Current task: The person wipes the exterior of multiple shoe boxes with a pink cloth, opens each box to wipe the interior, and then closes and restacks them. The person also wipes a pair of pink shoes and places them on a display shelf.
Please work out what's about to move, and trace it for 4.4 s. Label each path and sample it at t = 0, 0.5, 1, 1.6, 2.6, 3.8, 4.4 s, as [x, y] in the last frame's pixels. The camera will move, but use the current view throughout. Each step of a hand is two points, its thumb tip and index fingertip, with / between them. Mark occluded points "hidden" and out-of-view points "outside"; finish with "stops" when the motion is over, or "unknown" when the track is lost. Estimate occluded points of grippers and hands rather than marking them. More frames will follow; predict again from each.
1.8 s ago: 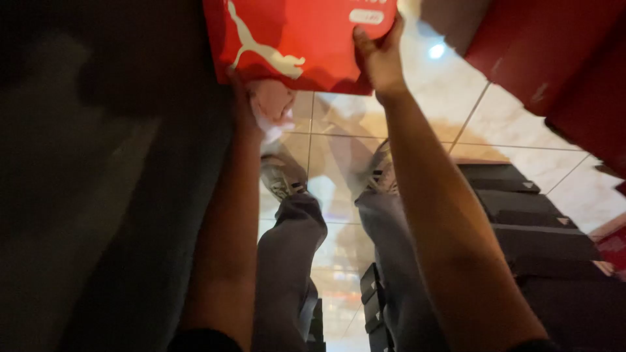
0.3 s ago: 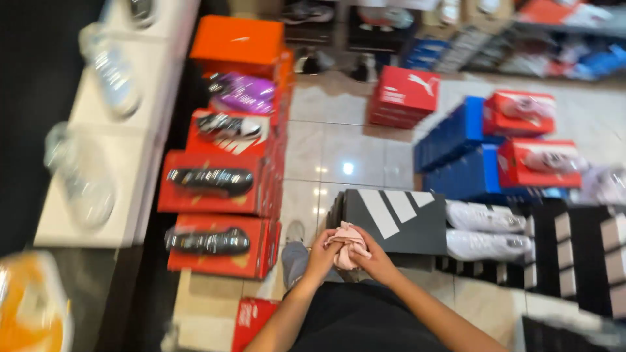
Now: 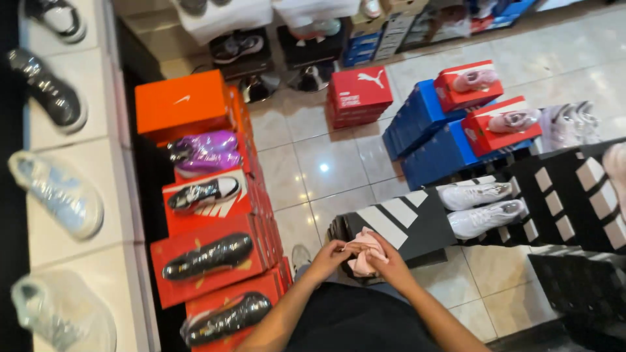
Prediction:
pink cloth: [366, 252] [391, 237] [384, 199] [361, 175] [370, 103] [399, 72] [383, 177]
red Puma shoe box: [361, 90] [361, 90] [361, 90] [361, 90] [361, 90] [372, 51] [403, 139]
left hand: [348, 253]/[349, 248] [390, 226]/[396, 217] [373, 191]/[385, 191] [351, 158]/[358, 161] [314, 103]/[313, 107] [349, 35]/[348, 37] [425, 110]/[430, 117]
right hand: [370, 260]/[368, 233] [393, 245]/[405, 220] [384, 203]/[402, 188] [360, 181]/[376, 168] [379, 100]/[383, 106] [409, 69]/[403, 70] [409, 185]/[396, 194]

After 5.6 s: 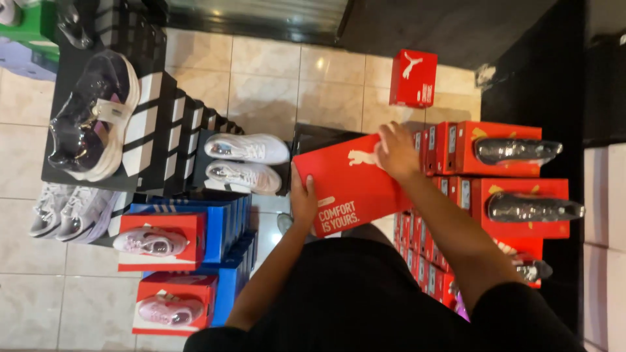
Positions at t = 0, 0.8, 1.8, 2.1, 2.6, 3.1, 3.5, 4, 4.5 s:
pink cloth: [383, 152] [342, 157] [363, 157] [395, 179] [409, 192] [399, 184] [344, 223] [347, 214] [359, 202]
red Puma shoe box: [352, 184] [361, 173] [360, 171] [354, 173] [356, 170] [357, 171] [357, 158] [352, 150] [346, 143]
left hand: [311, 175]/[291, 161] [310, 171]/[296, 157] [309, 165]/[295, 150] [308, 166]/[293, 153] [308, 163]/[294, 149] [328, 161]/[318, 143] [328, 154]/[314, 137] [324, 153]/[309, 140] [324, 167]/[302, 158]
right hand: [374, 142]/[378, 125] [345, 142]/[331, 137] [385, 160]/[372, 131] [385, 171]/[391, 145] [404, 173]/[409, 160] [418, 176]/[416, 175] [355, 197]/[370, 192] [367, 192]/[378, 186] [373, 190]/[369, 187]

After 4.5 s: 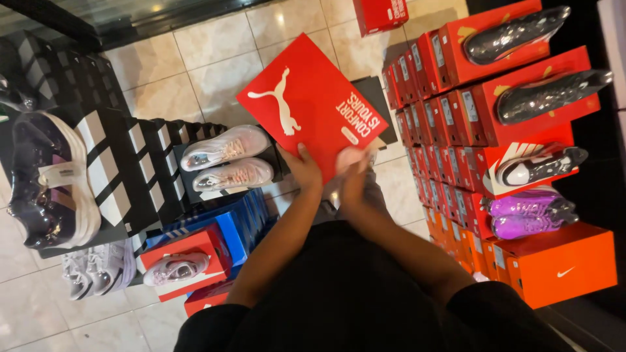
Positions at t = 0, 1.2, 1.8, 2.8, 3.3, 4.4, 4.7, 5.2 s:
pink cloth: [350, 164] [389, 124] [284, 179] [240, 154] [239, 131] [332, 153] [440, 130] [408, 87]
red Puma shoe box: [312, 110] [340, 119] [302, 126] [257, 136] [259, 134] [268, 139] [325, 129] [327, 123]
left hand: [301, 143]/[276, 141] [311, 131]/[296, 116] [270, 177]/[241, 145] [200, 182]/[184, 160] [198, 182]/[183, 160] [231, 186]/[208, 146] [315, 152]/[303, 127] [323, 152]/[302, 133]
right hand: [359, 147]/[355, 144] [395, 102]/[392, 107] [282, 178]/[265, 151] [238, 156]/[223, 145] [236, 135]/[227, 129] [332, 151]/[318, 134] [406, 113]/[401, 103] [392, 73]/[386, 51]

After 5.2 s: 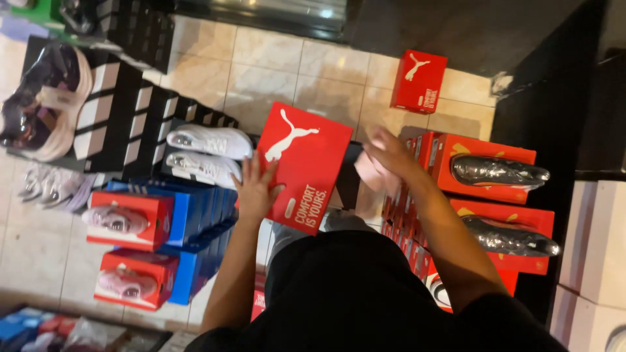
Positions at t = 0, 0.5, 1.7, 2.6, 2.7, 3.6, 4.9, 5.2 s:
pink cloth: [375, 172] [348, 181] [417, 165] [423, 44] [429, 23] outside [411, 84] [406, 79]
red Puma shoe box: [296, 166] [297, 171] [330, 134] [325, 79] [329, 76] [336, 30] [424, 86] [425, 78]
left hand: [281, 188]/[271, 164] [263, 199]/[252, 195] [326, 163]/[297, 153] [340, 76]/[315, 78] [337, 52]/[316, 62] [346, 12]/[331, 7] [422, 50]/[423, 52] [427, 43]/[428, 46]
right hand: [365, 154]/[373, 134] [336, 148]/[338, 157] [386, 149]/[377, 134] [395, 40]/[377, 37] [401, 23]/[382, 22] outside [439, 68]/[437, 87] [429, 75]/[438, 86]

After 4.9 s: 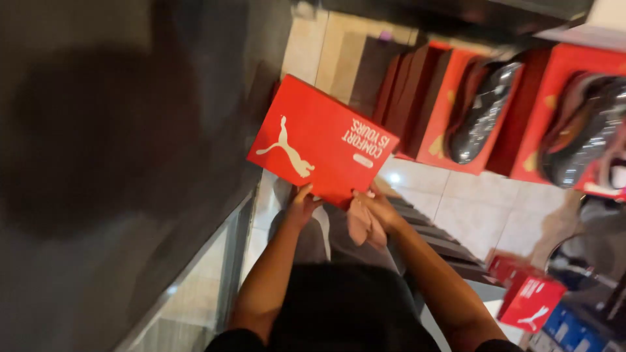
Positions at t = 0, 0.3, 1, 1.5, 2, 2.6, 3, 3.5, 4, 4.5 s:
pink cloth: [365, 223] [351, 217] [345, 223] [350, 229] [343, 241] [330, 211] [388, 294] outside outside outside
red Puma shoe box: [324, 142] [313, 138] [315, 146] [312, 147] [306, 150] [298, 118] stops
left hand: [311, 186]/[306, 174] [301, 177]/[303, 173] [294, 181]/[298, 182] [279, 174]/[305, 181] [272, 183]/[301, 189] [302, 193]/[308, 197] [392, 307]/[422, 278] outside outside outside
right hand: [349, 191]/[358, 175] [348, 189]/[353, 167] [346, 186]/[361, 178] [345, 194]/[349, 193] [345, 205]/[352, 188] [350, 198]/[345, 196] [425, 300]/[435, 282] outside outside outside

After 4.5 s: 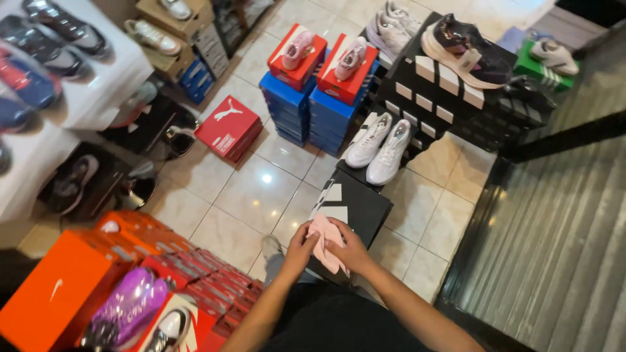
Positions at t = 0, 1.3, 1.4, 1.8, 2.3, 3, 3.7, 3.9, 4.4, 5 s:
pink cloth: [328, 243] [222, 147] [220, 143] [244, 109] [242, 111] [250, 162] [323, 275] [334, 239] [367, 173] [388, 181]
red Puma shoe box: [227, 125] [227, 125] [227, 125] [231, 132] [227, 139] [239, 134] [343, 230] [345, 228] [337, 231] [338, 232]
left hand: [318, 234]/[317, 221] [207, 162]/[210, 164] [203, 165]/[205, 168] [207, 139]/[199, 153] [198, 138]/[197, 146] [192, 86]/[197, 82] [355, 188]/[361, 175] [362, 181]/[376, 167] [363, 169]/[375, 168] [362, 180]/[376, 168]
right hand: [324, 245]/[326, 219] [216, 146]/[230, 145] [215, 139]/[228, 140] [235, 105]/[249, 106] [234, 106]/[248, 105] [251, 153]/[264, 153] [329, 272]/[334, 297] [328, 230]/[352, 254] [357, 168]/[368, 174] [386, 165]/[382, 175]

